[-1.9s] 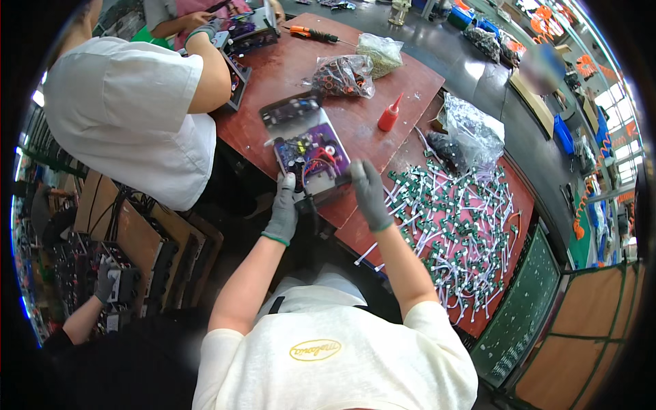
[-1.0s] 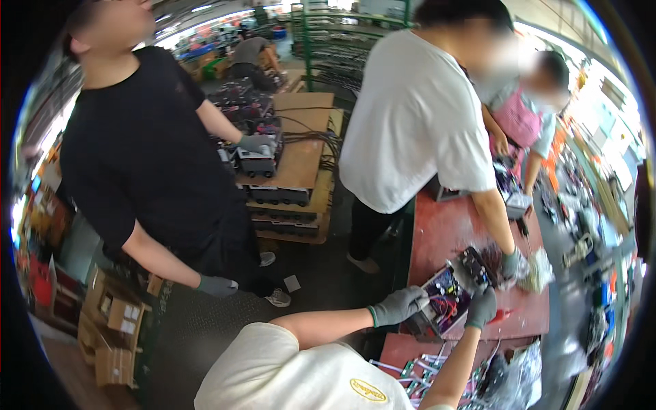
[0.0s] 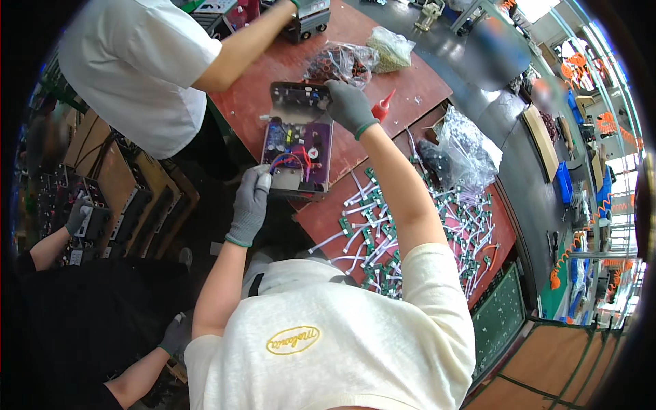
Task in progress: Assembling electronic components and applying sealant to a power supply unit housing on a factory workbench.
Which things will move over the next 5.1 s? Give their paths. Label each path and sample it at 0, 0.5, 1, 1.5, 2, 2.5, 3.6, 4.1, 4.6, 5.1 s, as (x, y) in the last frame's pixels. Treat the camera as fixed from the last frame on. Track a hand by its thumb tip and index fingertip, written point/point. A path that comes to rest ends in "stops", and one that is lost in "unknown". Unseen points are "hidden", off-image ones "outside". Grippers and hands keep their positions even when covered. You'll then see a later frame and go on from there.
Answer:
left hand: (264, 177)/(266, 168) (255, 185)/(261, 178) (260, 191)/(267, 188) (276, 131)/(279, 122) (271, 133)/(273, 121) (276, 138)/(279, 131) (274, 118)/(277, 111) (258, 113)/(263, 109) (258, 102)/(266, 86) (265, 115)/(271, 105)
right hand: (325, 102)/(328, 89) (339, 181)/(336, 181) (299, 145)/(309, 141) (280, 109)/(282, 117) (276, 120)/(278, 114) (284, 118)/(283, 114) (294, 110)/(295, 109) (273, 116)/(275, 112) (278, 115)/(285, 105) (297, 100)/(301, 96)

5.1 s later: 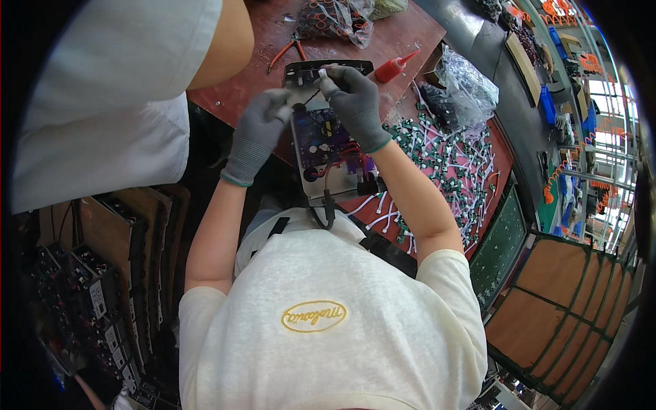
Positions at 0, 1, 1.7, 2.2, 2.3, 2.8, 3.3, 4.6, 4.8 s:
left hand: (279, 104)/(280, 89) (277, 86)/(284, 81) (319, 84)/(323, 79) (316, 81)/(326, 52) (318, 83)/(327, 54) (320, 79)/(330, 57) (321, 78)/(328, 58) (284, 111)/(280, 91) (277, 106)/(273, 87)
right hand: (320, 80)/(321, 72) (329, 80)/(322, 73) (326, 91)/(328, 89) (341, 98)/(345, 102) (339, 99)/(344, 104) (341, 96)/(346, 104) (338, 100)/(341, 102) (299, 109)/(294, 101) (333, 88)/(324, 89)

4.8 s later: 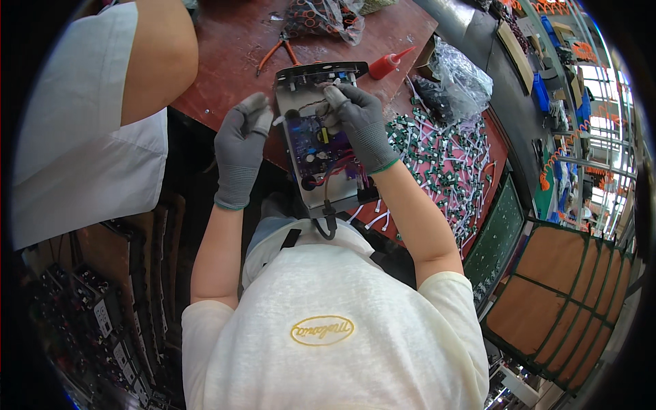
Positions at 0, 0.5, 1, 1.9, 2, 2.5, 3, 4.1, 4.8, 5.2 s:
left hand: (269, 114)/(264, 94) (284, 120)/(279, 110) (283, 108)/(264, 82) (268, 100)/(256, 78) (251, 104)/(254, 88) (285, 106)/(285, 99) (275, 97)/(280, 87) (283, 99)/(276, 71) (282, 103)/(283, 100) (282, 103)/(285, 94)
right hand: (328, 92)/(318, 93) (333, 88)/(336, 92) (332, 83)/(336, 93) (344, 82)/(354, 89) (346, 80)/(354, 83) (347, 97)/(349, 93) (291, 107)/(293, 96) (296, 105)/(309, 104) (293, 116)/(294, 109) (288, 112)/(289, 104)

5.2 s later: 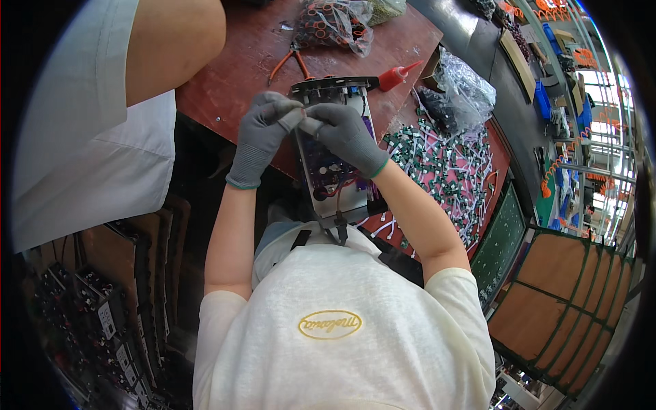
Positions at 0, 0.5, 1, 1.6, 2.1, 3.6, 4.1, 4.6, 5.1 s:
red sealant squeeze bottle: (393, 78) (393, 78) (393, 78) (393, 78) (393, 78) (393, 78) (393, 68) (545, 143) (520, 124)
left hand: (296, 114)/(298, 106) (294, 107)/(290, 80) (297, 107)/(294, 82) (298, 108)/(296, 83) (297, 109)/(297, 82) (325, 125)/(313, 123) (344, 225)/(330, 199) (345, 231)/(341, 217) (349, 229)/(344, 219)
right hand: (302, 124)/(302, 115) (308, 117)/(319, 117) (311, 117)/(321, 117) (310, 113)/(321, 113) (312, 111)/(322, 112) (348, 111)/(349, 114) (380, 74)/(379, 69) (548, 145)/(548, 127) (526, 121)/(512, 97)

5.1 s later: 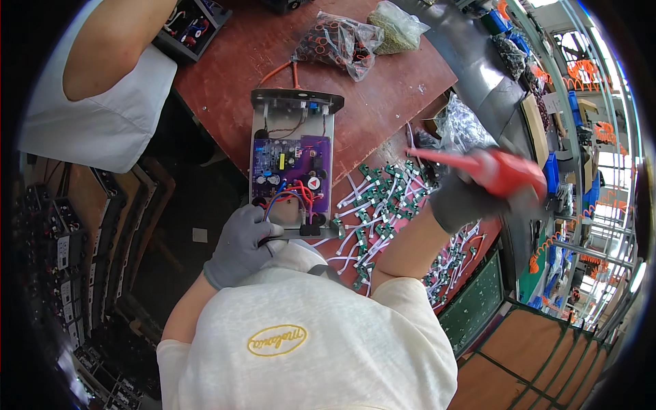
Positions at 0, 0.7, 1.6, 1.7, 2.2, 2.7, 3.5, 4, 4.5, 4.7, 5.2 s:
red sealant squeeze bottle: (502, 173) (370, 62) (356, 56) (356, 56) (354, 54) (359, 56) (382, 125) (358, 130) (354, 130) (350, 133) (346, 137)
right hand: (509, 168)/(498, 139) (343, 58)/(376, 42) (328, 55)/(359, 42) (327, 53)/(358, 40) (325, 53)/(356, 39) (329, 55)/(359, 40) (368, 114)/(389, 112) (327, 121)/(370, 111) (323, 122)/(364, 111) (321, 125)/(358, 111) (320, 129)/(356, 115)

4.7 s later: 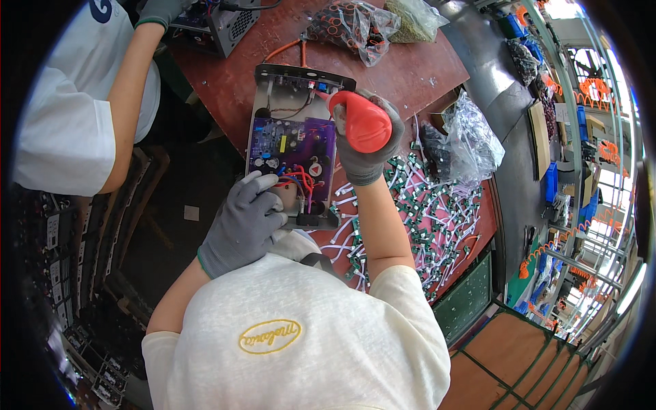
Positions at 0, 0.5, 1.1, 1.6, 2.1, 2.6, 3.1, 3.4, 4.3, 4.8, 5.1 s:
open power supply unit with purple circuit board: (294, 147) (295, 146) (296, 140) (271, 174) (281, 170) (282, 168) (264, 171) (258, 169) stops
red sealant squeeze bottle: (362, 120) (357, 124) (439, 153) (414, 133) (386, 113) (382, 103) (390, 118) (370, 109) (356, 91) stops
left hand: (277, 234)/(276, 222) (280, 233)/(277, 221) (295, 223)/(296, 217) (245, 254)/(246, 245) (214, 168)/(215, 145) (257, 68)/(277, 81) (194, 81)/(228, 84) (181, 88)/(217, 89) stops
right hand: (329, 109)/(372, 97) (327, 112)/(369, 101) (462, 155)/(441, 151) (437, 127)/(415, 127) (405, 109)/(385, 109) (402, 101)/(380, 97) (405, 110)/(387, 106) (377, 96)/(377, 96) (351, 75)/(362, 74) stops

